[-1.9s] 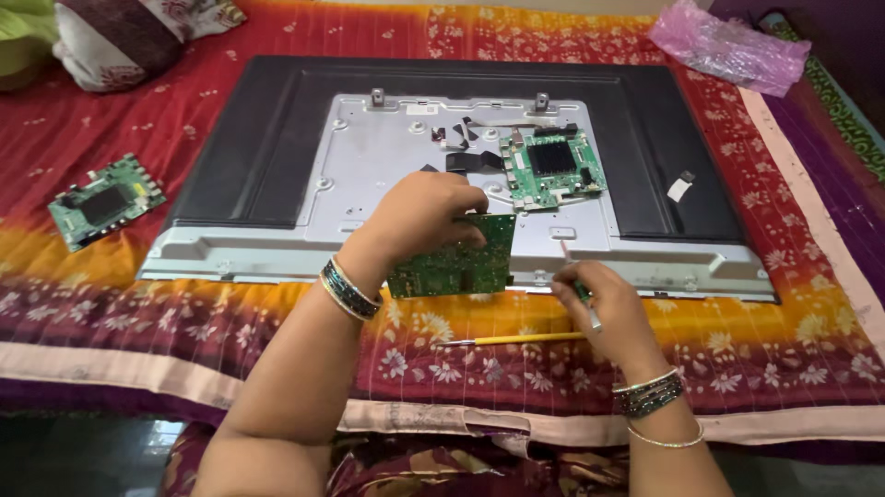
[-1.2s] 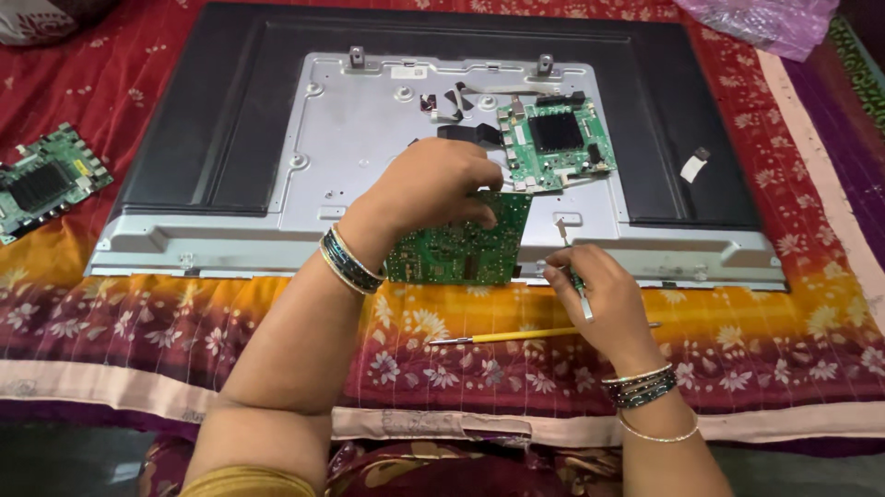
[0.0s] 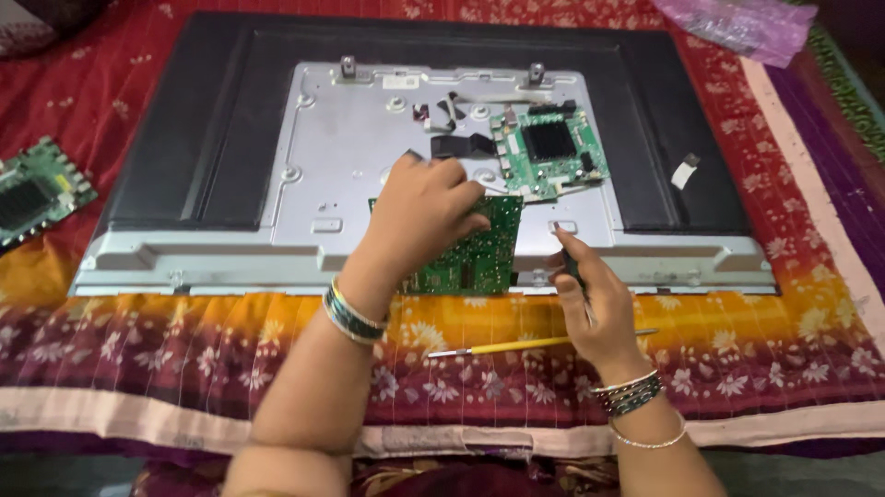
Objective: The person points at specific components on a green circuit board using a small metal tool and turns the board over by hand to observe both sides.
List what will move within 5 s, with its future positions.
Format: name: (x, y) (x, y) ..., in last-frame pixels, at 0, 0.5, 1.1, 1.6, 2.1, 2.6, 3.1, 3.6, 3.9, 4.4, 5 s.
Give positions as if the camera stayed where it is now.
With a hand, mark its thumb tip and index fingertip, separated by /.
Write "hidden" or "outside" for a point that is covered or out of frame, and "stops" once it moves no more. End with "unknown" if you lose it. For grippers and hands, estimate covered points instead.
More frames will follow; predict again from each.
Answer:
green-handled metal spudger tool: (573, 272) (554, 259) (531, 241) (535, 242) (547, 245) (549, 246) (546, 247) (545, 247) (549, 249) stops
left hand: (484, 224)/(478, 194) (455, 212)/(449, 182) (456, 213)/(450, 185) stops
right hand: (558, 274)/(557, 235) (547, 261)/(550, 237) (518, 234)/(522, 224) (519, 230)/(516, 213) (531, 229)/(524, 218) (534, 225)/(525, 227) (532, 230)/(525, 229) (527, 226)/(522, 224) (532, 230)/(526, 229) (536, 231)/(528, 235) (533, 234)/(523, 237)

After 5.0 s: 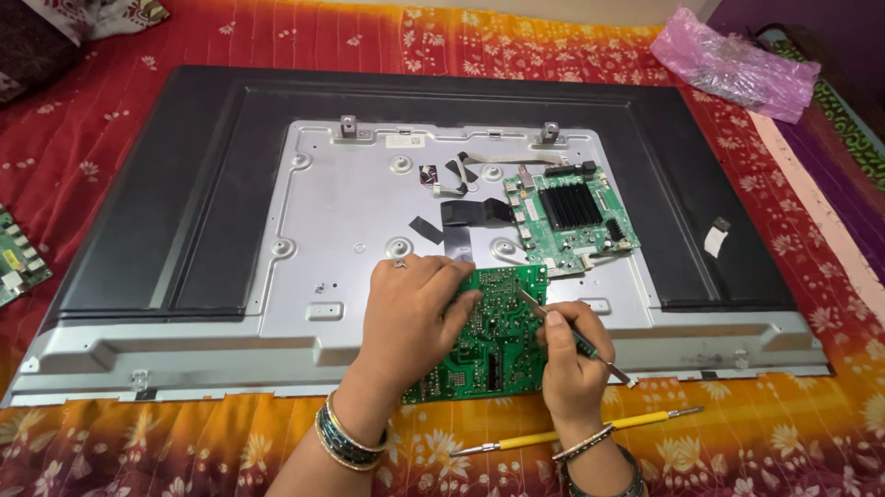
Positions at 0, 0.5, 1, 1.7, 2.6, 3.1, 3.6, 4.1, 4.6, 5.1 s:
large green circuit board: (472, 333) (470, 334) (469, 334) (469, 333) (469, 334) (469, 334) (469, 337) (486, 318) (491, 327) (489, 328)
left hand: (476, 295)/(471, 273) (474, 296)/(469, 272) (474, 296)/(469, 271) (473, 295)/(468, 274) (475, 293)/(470, 274) (471, 293)/(467, 275) (468, 295)/(465, 274) (479, 272)/(476, 252) (481, 280)/(477, 259) (481, 283)/(476, 261)
right hand: (557, 316)/(544, 317) (545, 313)/(537, 315) (548, 313)/(538, 307) (545, 318)/(536, 316) (541, 319)/(534, 316) (534, 319)/(531, 315) (563, 321)/(555, 306) (419, 392)/(393, 388) (360, 444)/(334, 438) (367, 440)/(336, 434)

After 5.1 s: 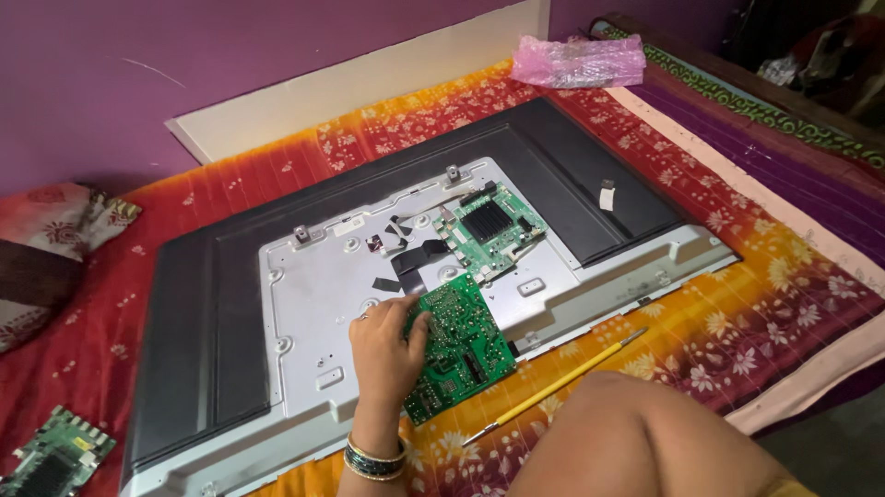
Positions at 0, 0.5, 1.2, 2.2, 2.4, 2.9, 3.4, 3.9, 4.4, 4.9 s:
left hand: (427, 315)/(416, 300) (425, 319)/(414, 304) (424, 325)/(412, 303) (420, 325)/(411, 307) (420, 328)/(412, 308) (421, 325)/(412, 307) (422, 324)/(414, 307) (425, 322)/(414, 304) (423, 323)/(413, 307) (368, 307)/(386, 311)
right hand: (361, 464)/(339, 473) (379, 438)/(354, 444) (470, 301)/(473, 297) (464, 311)/(463, 302) (465, 311)/(465, 303) (465, 311)/(463, 305) (465, 312)/(463, 306) (464, 312)/(465, 307) (479, 306)/(475, 306) (481, 299)/(478, 294)

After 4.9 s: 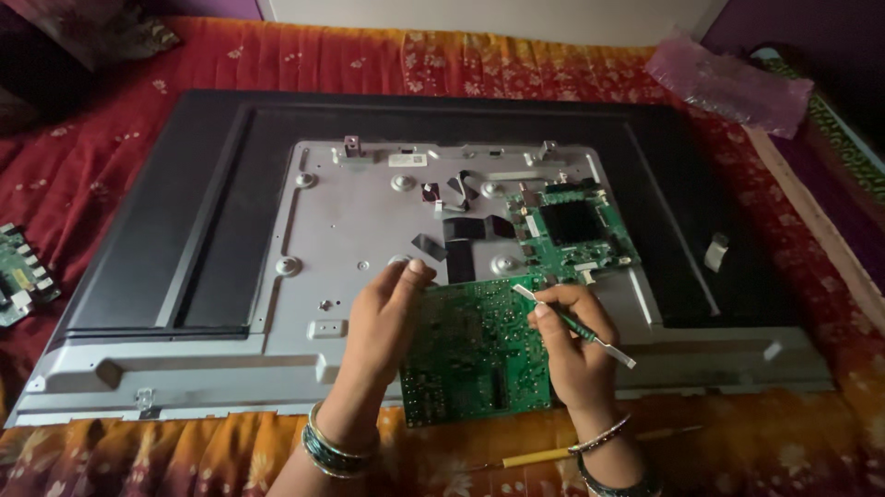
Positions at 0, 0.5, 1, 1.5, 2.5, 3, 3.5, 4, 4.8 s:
green-handled metal spudger tool: (573, 324) (575, 323) (568, 330) (557, 334) (556, 338) stops
left hand: (417, 264)/(429, 274) (396, 256)/(428, 270) (397, 257)/(430, 282) (389, 252)/(432, 277) (391, 252)/(433, 276) (390, 253)/(434, 277) (428, 272)/(433, 281) (435, 274)/(439, 283) (429, 269)/(438, 281)
right hand: (541, 308)/(540, 301) (543, 306)/(543, 298) (536, 311)/(534, 303) (524, 314)/(522, 303) (523, 318)/(519, 311) (523, 316)/(522, 307) (519, 317)/(518, 308) stops

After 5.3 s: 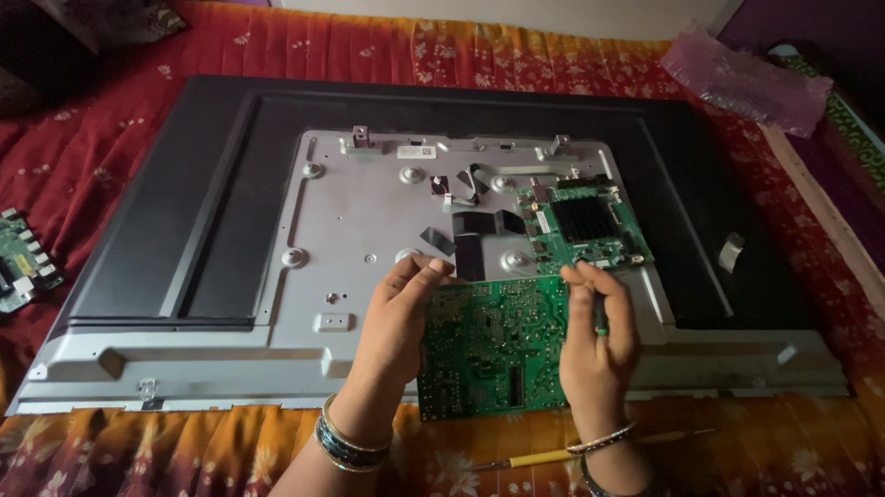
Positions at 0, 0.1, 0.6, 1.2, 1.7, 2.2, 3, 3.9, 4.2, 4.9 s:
large green circuit board: (492, 347) (492, 347) (493, 348) (498, 344) (525, 310) (525, 311) (491, 283) (495, 286) (495, 284) (487, 309)
green-handled metal spudger tool: (599, 311) (596, 311) (589, 312) (605, 311) (644, 300) (639, 294) (627, 302) (587, 312) (584, 304) (645, 386)
left hand: (435, 265)/(447, 271) (436, 264)/(446, 270) (438, 264)/(447, 272) (434, 262)/(448, 269) (472, 278)/(499, 271) (464, 271)/(497, 288) (421, 249)/(461, 262) (393, 243)/(443, 249) (392, 242)/(438, 248) (360, 282)/(429, 280)
right hand: (585, 288)/(584, 269) (573, 290)/(577, 268) (563, 288)/(559, 272) (581, 288)/(569, 275) (620, 269)/(614, 259) (619, 270)/(610, 254) (625, 282)/(610, 265) (578, 307)/(571, 279) (576, 300)/(567, 278) (627, 380)/(597, 348)

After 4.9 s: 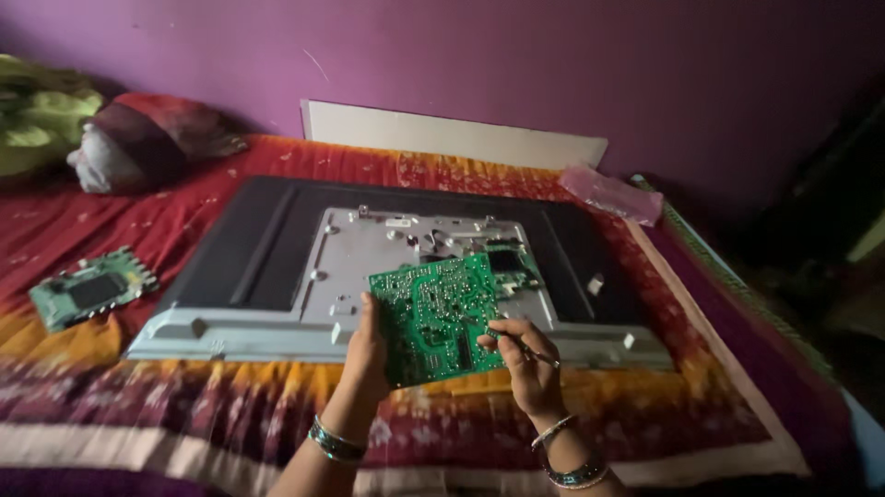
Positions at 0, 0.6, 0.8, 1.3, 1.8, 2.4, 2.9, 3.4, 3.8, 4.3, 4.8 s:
large green circuit board: (437, 319) (457, 362) (465, 370) (449, 319) (438, 310) stops
green-handled metal spudger tool: (517, 342) (544, 400) (544, 405) (506, 339) (492, 321) (482, 317) (488, 319) (489, 325) (486, 321) (479, 319) (475, 319)
left hand: (363, 297)/(402, 305) (375, 318)/(421, 321) (383, 326)/(423, 333) (390, 278)/(419, 287) (377, 276)/(398, 282) (374, 283)/(406, 293) stops
right hand: (507, 338)/(493, 326) (542, 396)/(523, 378) (542, 404)/(521, 385) (507, 342)/(495, 328) (488, 320)/(479, 309) (484, 315)/(476, 306) (484, 318)/(476, 309) (484, 323)/(475, 312) (477, 318)/(473, 308) (478, 318)/(470, 301) (470, 318)/(465, 304)

